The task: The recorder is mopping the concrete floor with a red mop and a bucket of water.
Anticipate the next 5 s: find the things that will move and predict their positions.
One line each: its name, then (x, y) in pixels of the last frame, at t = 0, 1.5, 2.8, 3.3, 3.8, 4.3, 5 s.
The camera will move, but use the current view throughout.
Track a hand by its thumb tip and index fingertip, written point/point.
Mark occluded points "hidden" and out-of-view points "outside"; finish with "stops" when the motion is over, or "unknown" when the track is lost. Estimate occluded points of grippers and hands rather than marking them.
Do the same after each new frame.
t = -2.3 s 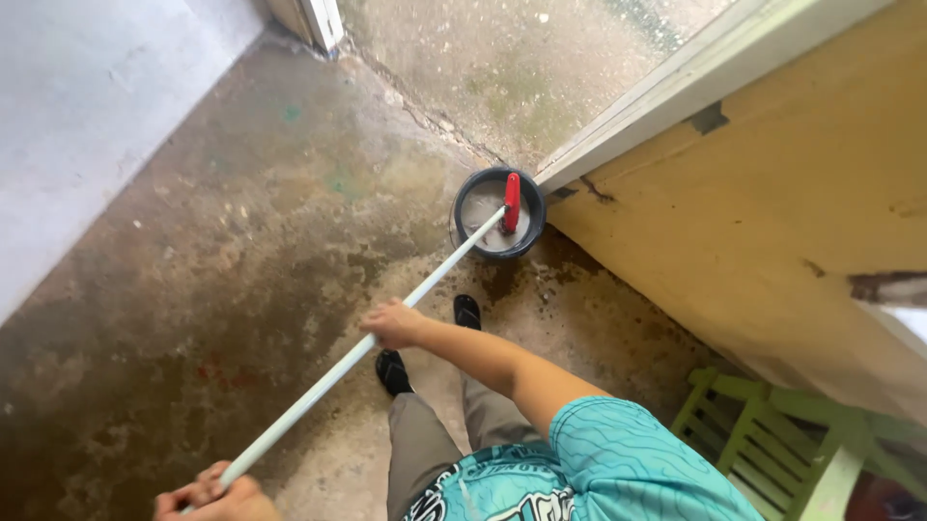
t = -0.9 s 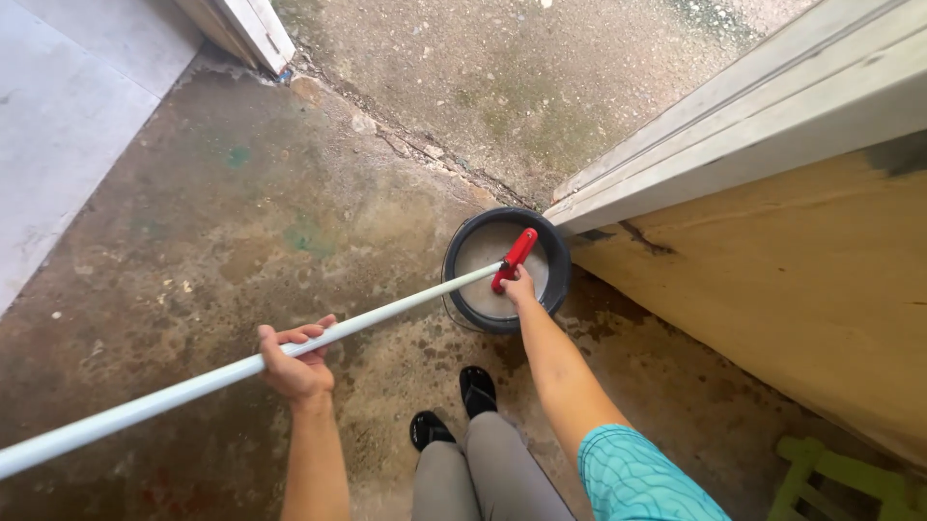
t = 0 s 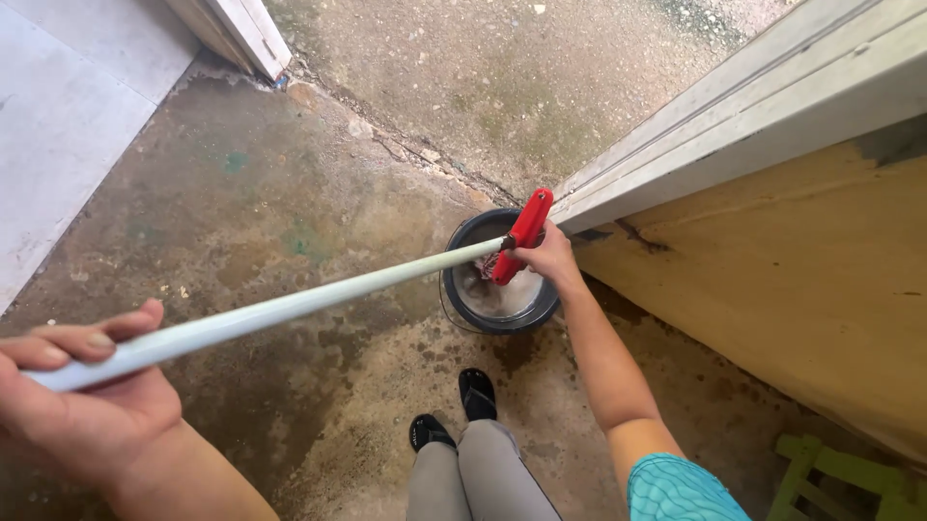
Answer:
red mop with long pale handle: (311, 300) (315, 350) (197, 319) (208, 288) (207, 250) (214, 222) (193, 249)
left hand: (16, 354)/(94, 370) (266, 337)/(291, 356) (68, 341)/(112, 358) (308, 282)/(316, 288) (329, 255)/(342, 266) (327, 226)/(338, 240) (297, 239)/(311, 251)
right hand: (508, 252)/(523, 230) (498, 290)/(498, 263) (473, 236)/(477, 232) (471, 251)/(475, 252) (475, 252)/(480, 256) (497, 226)/(503, 228) (490, 218)/(497, 221)

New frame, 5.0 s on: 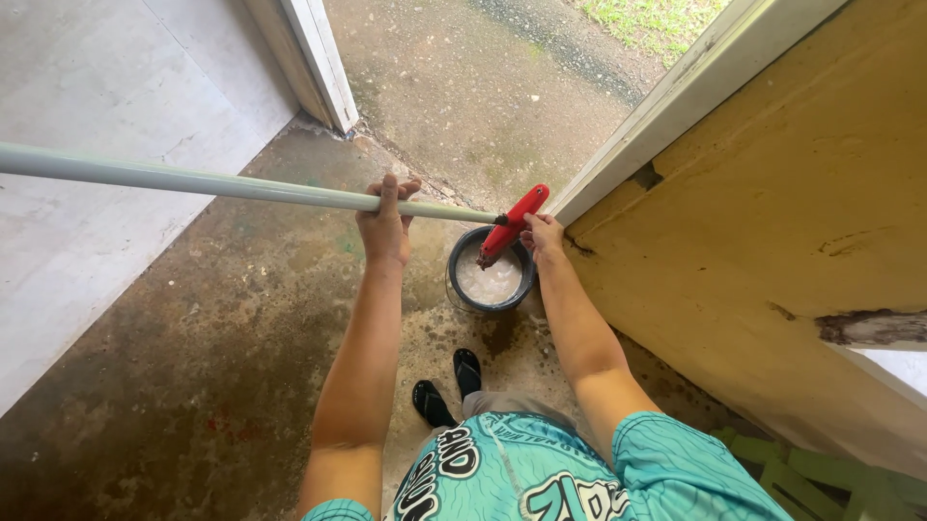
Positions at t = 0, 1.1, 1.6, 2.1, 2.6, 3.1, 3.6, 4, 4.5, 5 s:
red mop with long pale handle: (297, 194) (305, 264) (310, 254) (331, 349) (366, 326) (381, 366) (453, 334) (367, 429) (460, 315) (387, 451)
left hand: (390, 176)/(396, 190) (384, 221)/(398, 226) (380, 254)/(374, 231) unknown
right hand: (526, 212)/(531, 216) (254, 388)/(208, 371) (311, 262)/(307, 255) (361, 329)/(353, 325) (388, 317)/(382, 309) (397, 361)/(387, 355) (471, 321)/(453, 310) (384, 405)/(360, 403) (473, 306)/(464, 304) (411, 428)/(402, 434)

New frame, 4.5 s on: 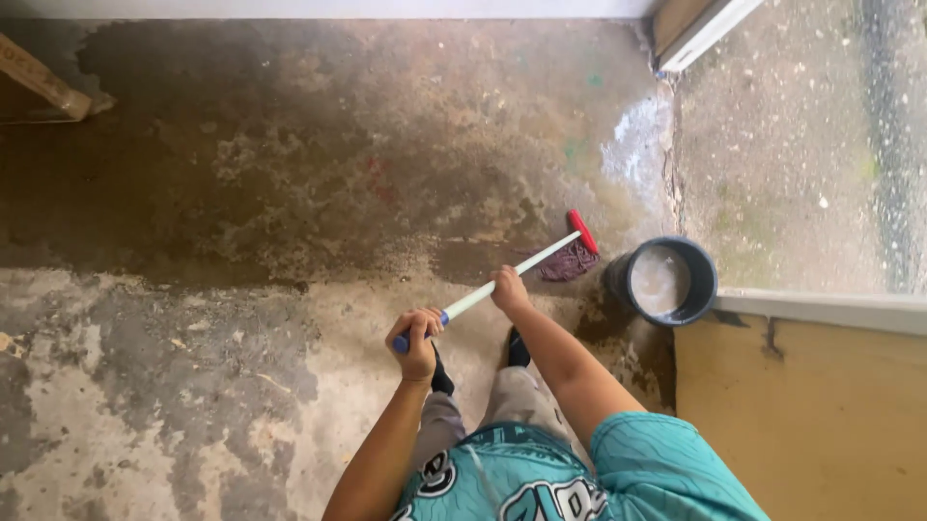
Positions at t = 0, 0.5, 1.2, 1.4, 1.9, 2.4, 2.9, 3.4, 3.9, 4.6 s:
red mop with long pale handle: (490, 288) (349, 338) (420, 299) (363, 332) (520, 269) (285, 360) (407, 310) (383, 315) (324, 347) (257, 367)
left hand: (414, 315)/(418, 327) (201, 411)/(217, 430) (324, 341)/(329, 348) (246, 391)/(259, 412) (454, 298)/(460, 306) (116, 481)/(149, 492) (289, 334)/(291, 345) (264, 356)/(264, 367) (138, 394)/(145, 415) outside/(21, 481)
right hand: (489, 286)/(483, 278) (368, 333)/(357, 331) (424, 300)/(414, 300) (380, 328)/(363, 325) (525, 268)/(513, 259) (306, 351)/(290, 345) (419, 311)/(415, 309) (399, 315)/(384, 313) (345, 344)/(334, 342) (287, 361)/(277, 360)

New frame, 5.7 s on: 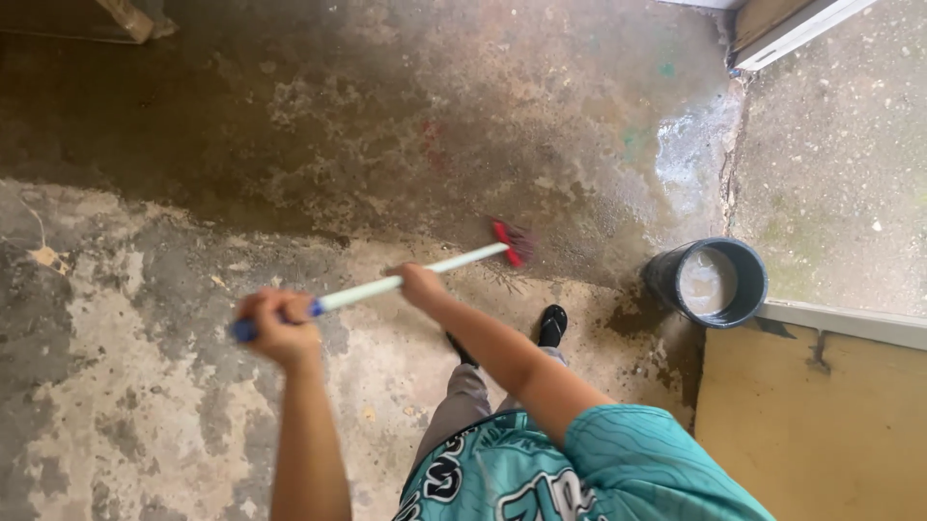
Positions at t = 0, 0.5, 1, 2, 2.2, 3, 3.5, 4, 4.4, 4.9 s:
red mop with long pale handle: (388, 284) (332, 308) (241, 365) (450, 285) (384, 301) (447, 285) (432, 273) (566, 341) (488, 293) (523, 285)
left hand: (276, 295)/(281, 315) (141, 382)/(163, 407) unknown
right hand: (399, 288)/(386, 279) (357, 300)/(339, 293) (254, 356)/(249, 354) (459, 279)/(446, 270) (403, 290)/(384, 283) (454, 285)/(447, 271) (435, 273)/(430, 262) (553, 340)/(550, 329) (481, 291)/(478, 280) (513, 284)/(511, 273)

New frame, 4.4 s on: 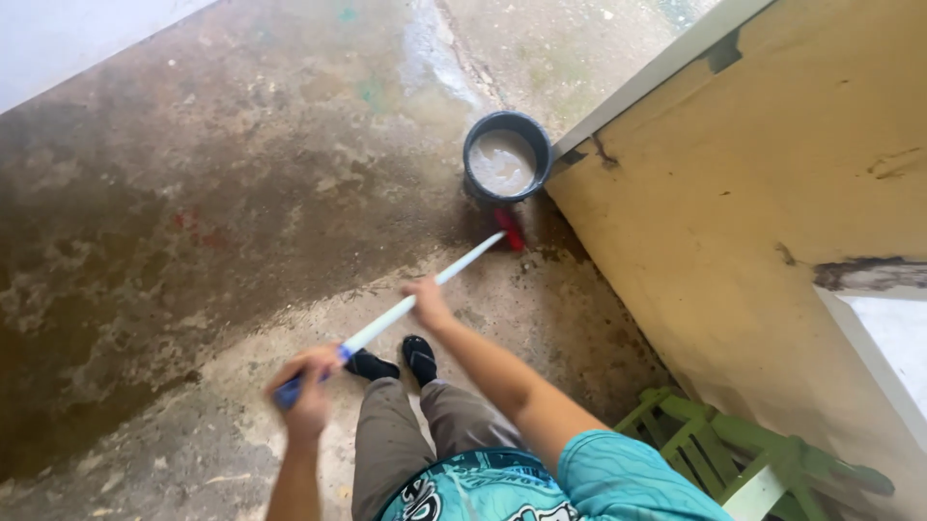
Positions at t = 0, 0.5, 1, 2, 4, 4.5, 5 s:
red mop with long pale handle: (406, 305) (432, 274) (433, 296) (345, 348) (238, 456) (337, 360) (374, 305)
left hand: (320, 354)/(328, 359) (360, 312)/(367, 322) (362, 340)/(368, 347) (241, 429)/(249, 434) unknown
right hand: (414, 300)/(404, 294) (439, 273)/(430, 266) (433, 297)/(427, 295) (360, 341)/(344, 334) (243, 451)/(220, 438) (359, 341)/(348, 338) (379, 299)/(377, 289)

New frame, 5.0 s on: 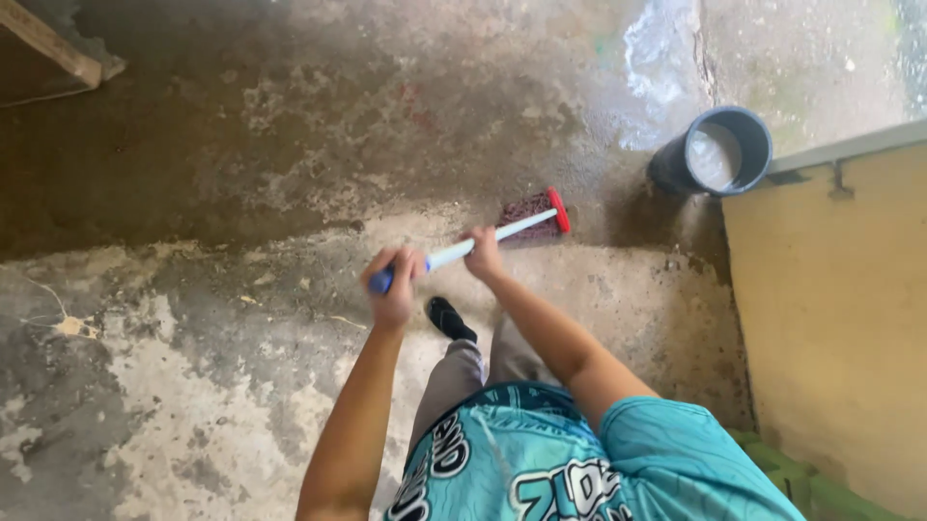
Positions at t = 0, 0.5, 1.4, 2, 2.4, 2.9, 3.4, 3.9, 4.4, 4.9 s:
red mop with long pale handle: (463, 247) (309, 302) (425, 264) (358, 282) (362, 301) (246, 337) (324, 309) (274, 314) (350, 305) (383, 270)
left hand: (403, 249)/(407, 261) (173, 356)/(191, 375) (363, 298)/(368, 300) (257, 316)/(264, 331) (275, 351)/(280, 355) (113, 393)/(109, 406) (227, 369)/(231, 374) (156, 373)/(167, 388) (262, 362)/(264, 365) (294, 301)/(298, 307)
right hand: (456, 248)/(458, 238) (327, 302)/(324, 296) (436, 255)/(423, 254) (371, 291)/(360, 281) (384, 294)/(373, 293) (269, 336)/(254, 326) (343, 288)/(340, 286) (299, 309)/(289, 306) (370, 301)/(360, 295) (403, 264)/(389, 257)

